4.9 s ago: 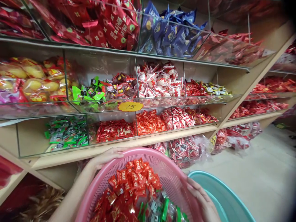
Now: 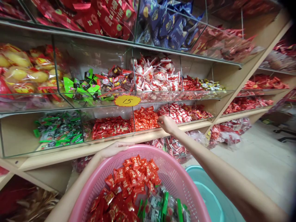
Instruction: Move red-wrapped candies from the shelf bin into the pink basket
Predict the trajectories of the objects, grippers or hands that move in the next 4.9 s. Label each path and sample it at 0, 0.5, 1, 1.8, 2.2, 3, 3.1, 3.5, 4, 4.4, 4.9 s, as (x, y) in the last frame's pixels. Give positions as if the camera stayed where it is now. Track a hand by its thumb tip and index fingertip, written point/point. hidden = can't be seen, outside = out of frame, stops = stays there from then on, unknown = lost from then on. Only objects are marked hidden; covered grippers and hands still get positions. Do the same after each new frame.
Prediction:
pink plastic basket: (140, 190) (140, 189) (139, 188) (140, 194) (139, 195) (139, 194) (139, 194) (140, 192) (140, 185) (137, 180) (141, 187)
red-wrapped candy: hidden hidden hidden (152, 139) (153, 156) hidden hidden hidden hidden hidden hidden
right hand: (158, 123)/(157, 124) (152, 123)/(156, 122) (153, 121)/(156, 122) (158, 139)/(159, 137) (156, 153)/(153, 154) (152, 154)/(148, 154) (152, 154)/(147, 154) (150, 150)/(147, 151) (148, 118)/(147, 118) (139, 113)/(138, 113) (150, 116)/(150, 119)

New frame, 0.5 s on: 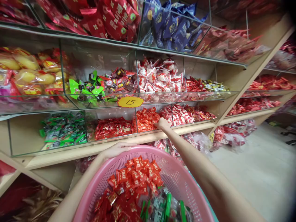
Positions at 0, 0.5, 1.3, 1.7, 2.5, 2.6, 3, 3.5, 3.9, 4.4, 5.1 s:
pink plastic basket: (142, 190) (142, 189) (142, 195) (142, 196) (142, 195) (142, 195) (142, 193) (142, 186) (140, 181) (143, 188) (145, 197)
red-wrapped candy: hidden hidden (155, 140) (155, 157) hidden hidden hidden hidden hidden hidden hidden
red-wrapped candy: hidden hidden hidden hidden hidden hidden hidden hidden hidden (151, 120) (147, 154)
right hand: (155, 123)/(158, 122) (155, 122)/(159, 123) (160, 140)/(162, 138) (158, 154)/(156, 155) (155, 155)/(150, 155) (155, 155)/(150, 155) (152, 151)/(149, 152) (150, 119)/(149, 119) (141, 113)/(140, 114) (153, 117)/(153, 120) (151, 151)/(153, 154)

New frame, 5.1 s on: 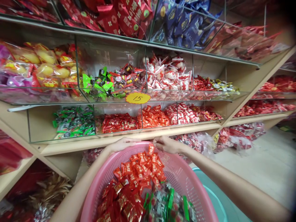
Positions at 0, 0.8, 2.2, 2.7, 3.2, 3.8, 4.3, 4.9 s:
pink plastic basket: (148, 188) (148, 187) (147, 179) (147, 180) (147, 181) (148, 184) (148, 185) (147, 187)
red-wrapped candy: hidden hidden hidden hidden hidden (152, 125) (144, 131) (142, 145)
right hand: (155, 146)/(157, 149) (152, 147)/(151, 148) (156, 117)/(158, 119) (153, 118)/(156, 121) (159, 115)/(159, 118) (157, 124)/(157, 127) (152, 132)/(152, 133) (150, 146)/(144, 144)

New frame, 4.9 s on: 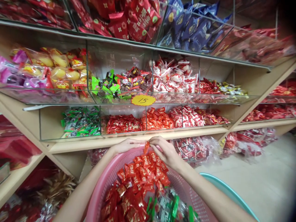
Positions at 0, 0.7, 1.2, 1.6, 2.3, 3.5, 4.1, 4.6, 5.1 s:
pink plastic basket: (151, 190) (152, 192) (152, 191) (151, 187) (150, 177) (151, 178) (151, 182) (152, 191) (153, 192)
red-wrapped candy: hidden hidden hidden hidden hidden hidden (163, 127) (151, 149) (138, 159)
right hand: (154, 148)/(149, 146) (131, 161)/(132, 162) (129, 173)/(131, 173) (129, 177)/(132, 177) (160, 118)/(159, 116) (158, 118)/(155, 117) (166, 125)/(167, 128) (155, 147)/(157, 149) (141, 154)/(144, 155)

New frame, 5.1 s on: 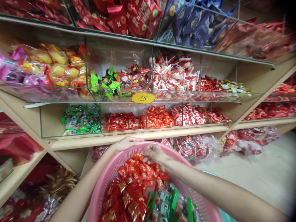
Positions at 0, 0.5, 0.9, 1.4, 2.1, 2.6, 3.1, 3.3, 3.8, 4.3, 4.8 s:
pink plastic basket: (153, 188) (151, 185) (150, 180) (150, 169) (151, 170) (152, 183) (154, 190) (153, 189) (152, 183) (151, 182) (151, 180)
red-wrapped candy: hidden hidden hidden hidden hidden (158, 128) (146, 151) (142, 153) hidden hidden hidden
right hand: (141, 152)/(144, 152) (137, 155)/(139, 155) (141, 142)/(145, 145) (157, 107)/(157, 107) (157, 107)/(157, 109) (163, 126)/(163, 127) (146, 146)/(149, 146) (145, 148)/(144, 150) (143, 147)/(141, 147) (156, 119)/(156, 121) (158, 118)/(158, 118)

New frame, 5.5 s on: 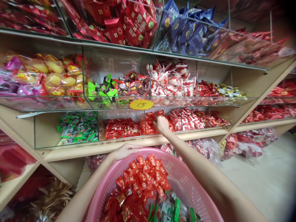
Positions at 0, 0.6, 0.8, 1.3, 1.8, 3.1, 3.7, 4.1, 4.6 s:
pink plastic basket: (153, 191) (154, 198) (155, 201) (155, 201) (152, 197) (152, 187) (152, 189) (154, 191) (156, 200)
red-wrapped candy: hidden (155, 137) (150, 149) (148, 159) hidden hidden hidden hidden hidden
red-wrapped candy: hidden hidden hidden hidden hidden hidden hidden (157, 125) (153, 142)
right hand: (155, 121)/(154, 122) (160, 132)/(159, 134) (153, 141)/(153, 143) (146, 153)/(149, 156) (148, 154)/(147, 156) (156, 122)/(155, 124) (159, 123)/(159, 123) (159, 122)/(159, 122) (157, 138)/(159, 140)

